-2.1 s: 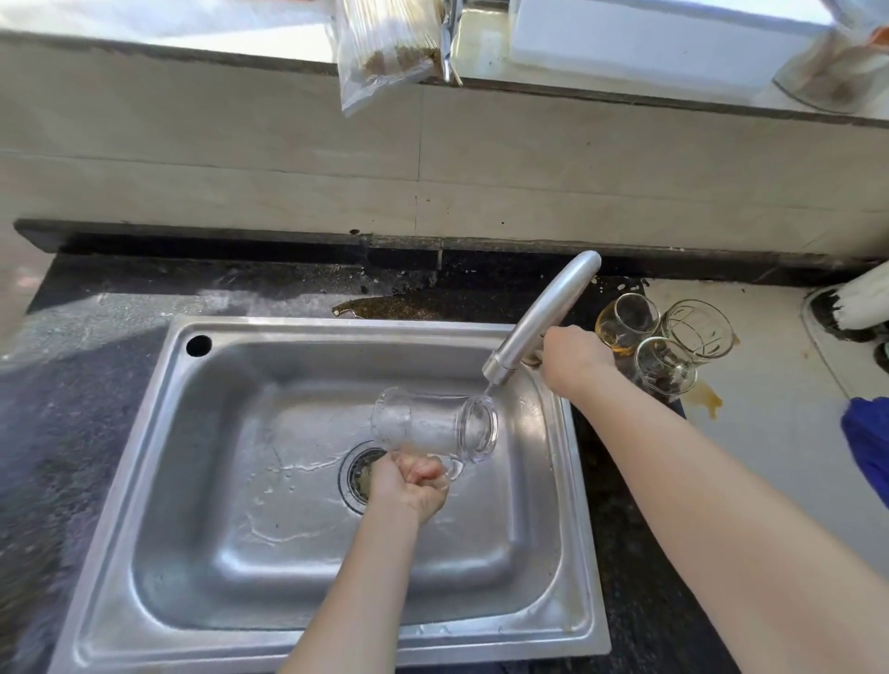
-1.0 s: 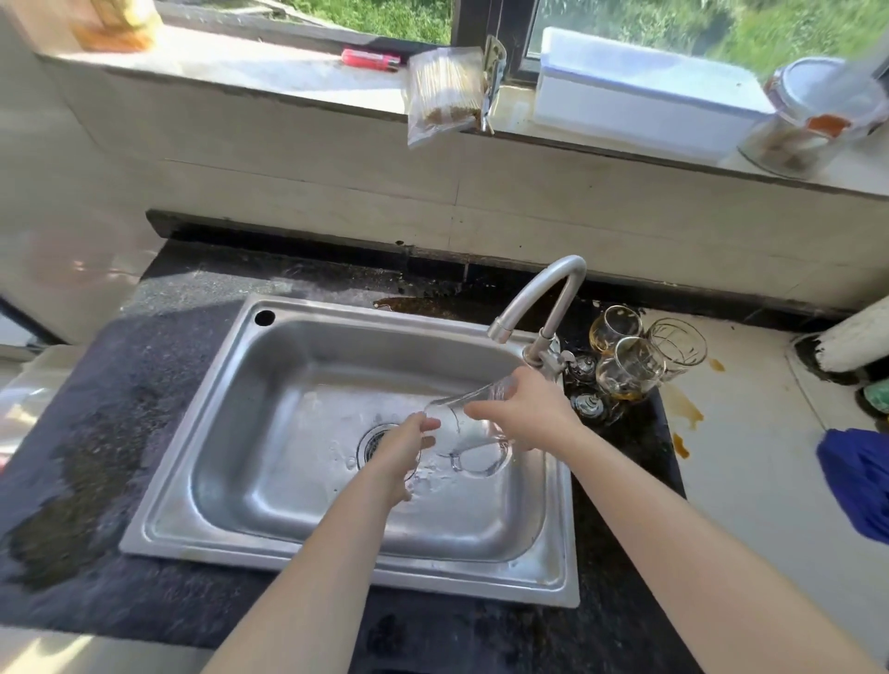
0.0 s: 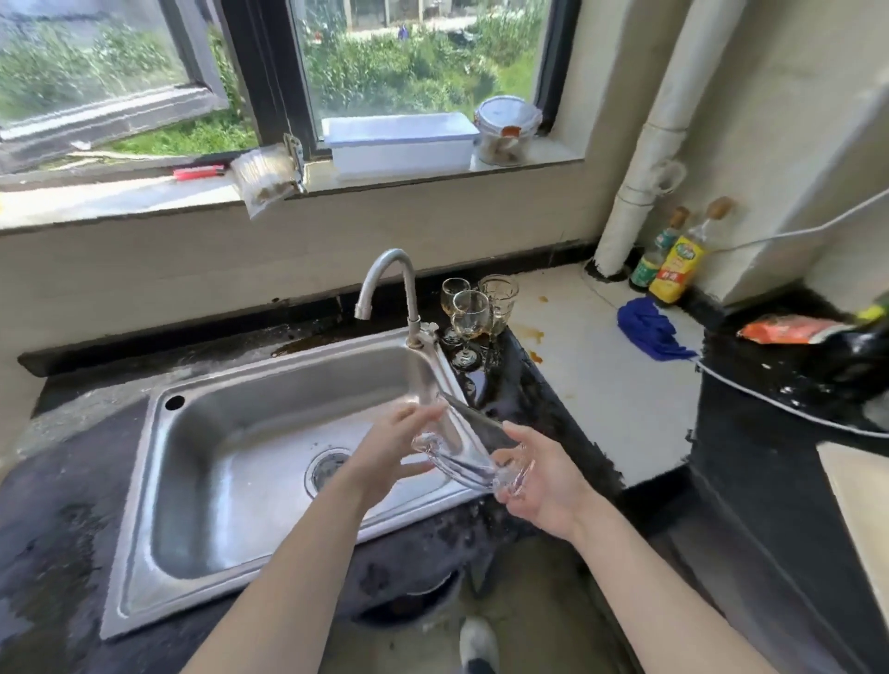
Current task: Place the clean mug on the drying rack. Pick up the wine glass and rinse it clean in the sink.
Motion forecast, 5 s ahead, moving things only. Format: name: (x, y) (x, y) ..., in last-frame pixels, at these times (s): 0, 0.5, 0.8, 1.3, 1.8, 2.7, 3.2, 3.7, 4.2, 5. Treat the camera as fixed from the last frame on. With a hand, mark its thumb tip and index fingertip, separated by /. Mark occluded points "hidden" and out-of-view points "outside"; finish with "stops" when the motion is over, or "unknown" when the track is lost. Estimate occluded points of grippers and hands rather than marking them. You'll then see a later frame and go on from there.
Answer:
plain clear glass mug: (469, 447) (793, 623) outside outside outside outside outside outside outside hidden
left hand: (446, 403)/(445, 414) outside outside unknown
right hand: (497, 430)/(492, 458) outside outside unknown

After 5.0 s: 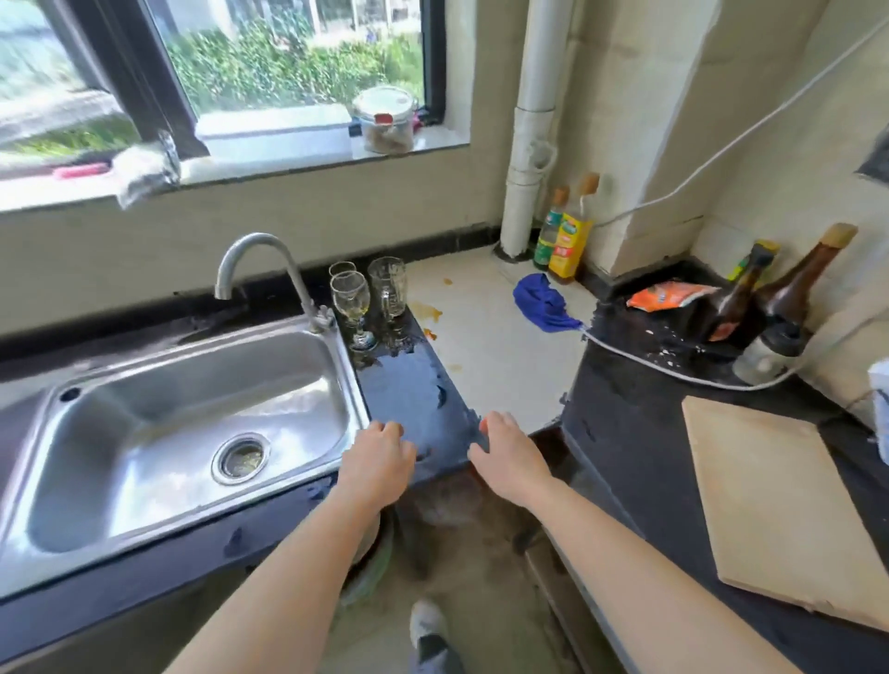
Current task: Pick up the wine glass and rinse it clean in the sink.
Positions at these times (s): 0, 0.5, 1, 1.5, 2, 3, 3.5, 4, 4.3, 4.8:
clear stemmed wine glass: (351, 302) (351, 302) (349, 301) (274, 347) (252, 352) (251, 371) (241, 357) (252, 356) (245, 350) (239, 354)
left hand: (403, 437)/(398, 434) (339, 340)/(335, 322) (337, 321)/(334, 289) (281, 354)/(268, 342) (257, 363)/(242, 345) (257, 381)/(245, 365) (235, 340)/(250, 354) (231, 348)/(252, 357) (218, 323)/(249, 349) (218, 329)/(245, 352)
right hand: (471, 439)/(479, 430) (374, 316)/(380, 320) (363, 285)/(360, 297) (308, 297)/(319, 309) (317, 308)/(323, 306) (260, 339)/(246, 335) (230, 321)/(241, 332) (245, 315)/(246, 325) (231, 301)/(242, 322) (207, 305)/(221, 337)

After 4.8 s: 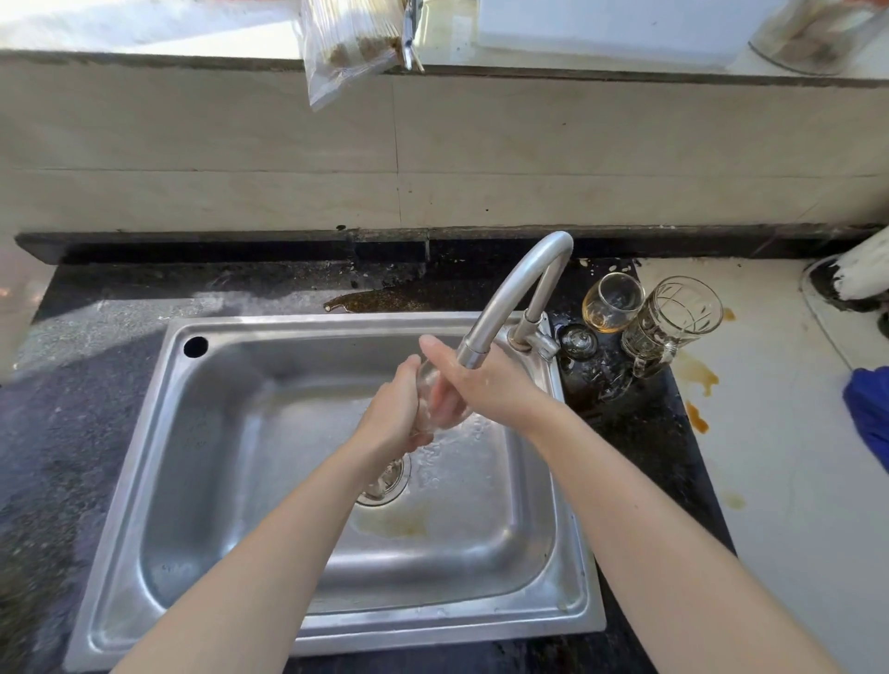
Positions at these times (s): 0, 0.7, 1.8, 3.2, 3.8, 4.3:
clear stemmed wine glass: (435, 400) (470, 408) (464, 413) (441, 407) stops
left hand: (414, 351)/(444, 397) (465, 381)/(444, 401) (433, 348)/(432, 378) (463, 471)/(440, 443) (423, 369)/(457, 424) (427, 349)/(473, 383)
right hand: (422, 336)/(430, 396) (484, 351)/(479, 377) (485, 387)/(486, 404) (458, 375)/(435, 367) (470, 369)/(449, 379) (430, 334)/(429, 373)

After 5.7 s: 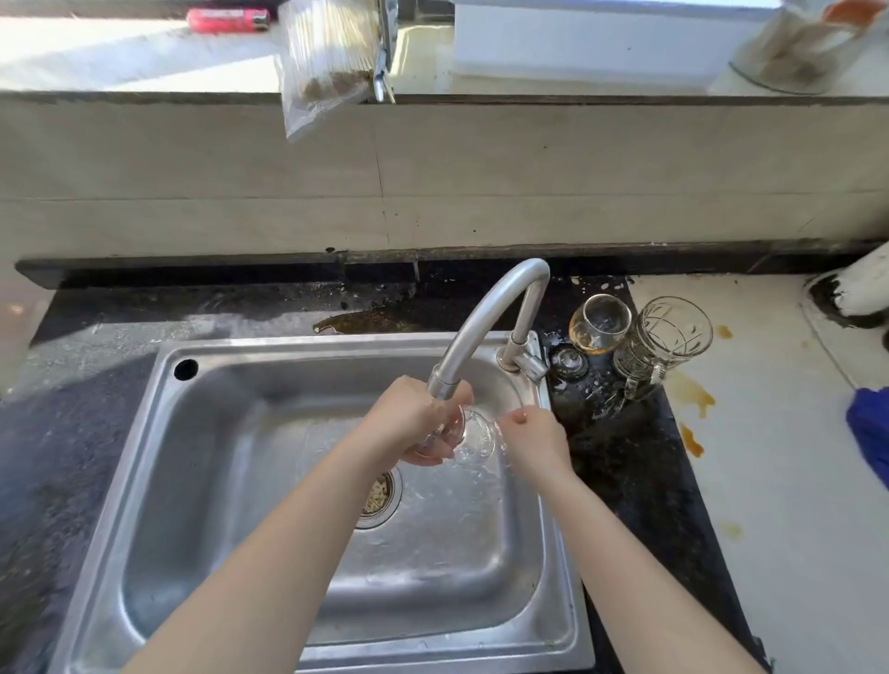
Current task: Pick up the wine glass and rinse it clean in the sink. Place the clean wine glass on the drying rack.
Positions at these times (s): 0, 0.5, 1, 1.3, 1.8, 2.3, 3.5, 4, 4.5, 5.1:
clear stemmed wine glass: (442, 431) (434, 430) (415, 439) (434, 461) (430, 497) (411, 575) hidden hidden hidden hidden
left hand: (471, 398)/(463, 421) (437, 410)/(449, 406) (436, 393)/(433, 424) (434, 407)/(439, 457) (448, 420)/(405, 474) (333, 459)/(361, 469) unknown
right hand: (505, 418)/(508, 436) (532, 373)/(529, 369) (518, 399)/(511, 361) (419, 466)/(409, 443) (404, 503)/(402, 508) (411, 542)/(407, 534) unknown

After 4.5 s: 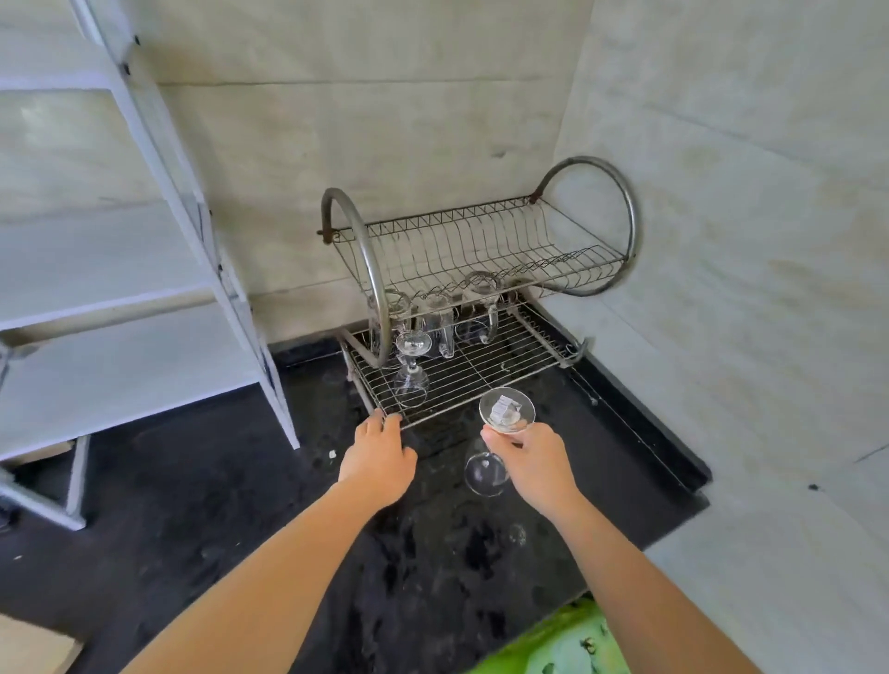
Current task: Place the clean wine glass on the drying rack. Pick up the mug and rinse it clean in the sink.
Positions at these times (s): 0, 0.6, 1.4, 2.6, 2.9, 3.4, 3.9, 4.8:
clear stemmed wine glass: (492, 459) (457, 355) (453, 356) hidden hidden hidden hidden hidden
left hand: (408, 441)/(396, 408) (378, 433)/(393, 393) (392, 421)/(387, 383) unknown
right hand: (486, 430)/(499, 458) (450, 344)/(448, 352) (459, 359)/(469, 351) unknown

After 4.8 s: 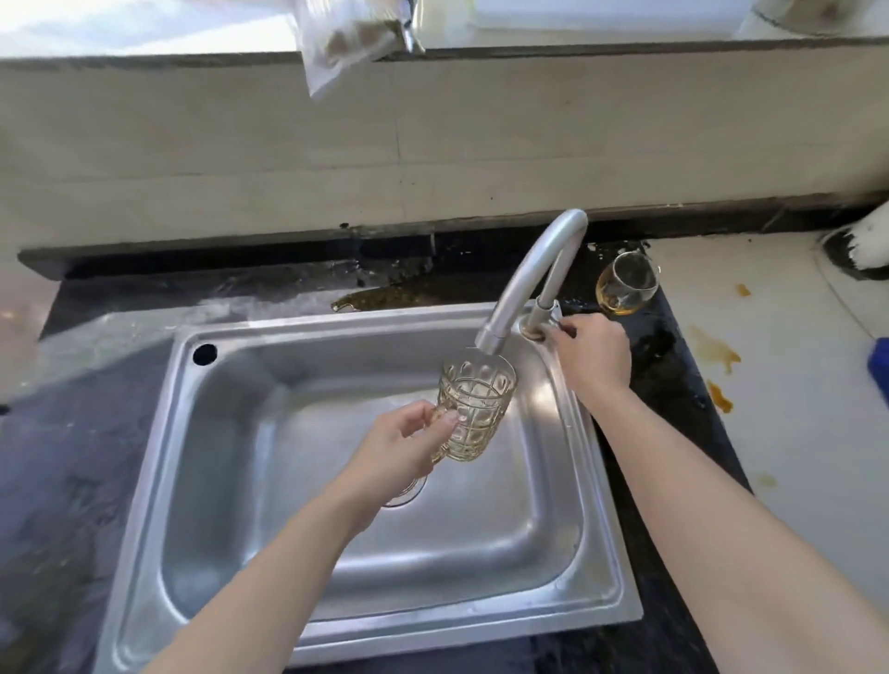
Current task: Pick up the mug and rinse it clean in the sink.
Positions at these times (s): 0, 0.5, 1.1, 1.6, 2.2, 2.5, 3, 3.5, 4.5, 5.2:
patterned glass mug: (472, 404) (467, 407) (473, 409) (473, 405) (433, 367) (435, 365) (473, 377) (501, 388) (439, 369) (447, 358)
left hand: (459, 415)/(456, 437) (457, 418)/(455, 435) (459, 408)/(454, 429) (428, 384)/(439, 417) (402, 367)/(406, 399) (404, 368)/(408, 399) (429, 346)/(448, 384) (476, 348)/(461, 365) (402, 345)/(411, 367) (404, 362)/(400, 370)
right hand: (552, 323)/(558, 345) (570, 336)/(567, 337) (509, 361)/(492, 383) (495, 342)/(464, 364) (434, 370)/(441, 350) (442, 366)/(445, 363) (468, 344)/(467, 377) (512, 348)/(496, 360) (448, 361)/(462, 348) (451, 328)/(440, 318)

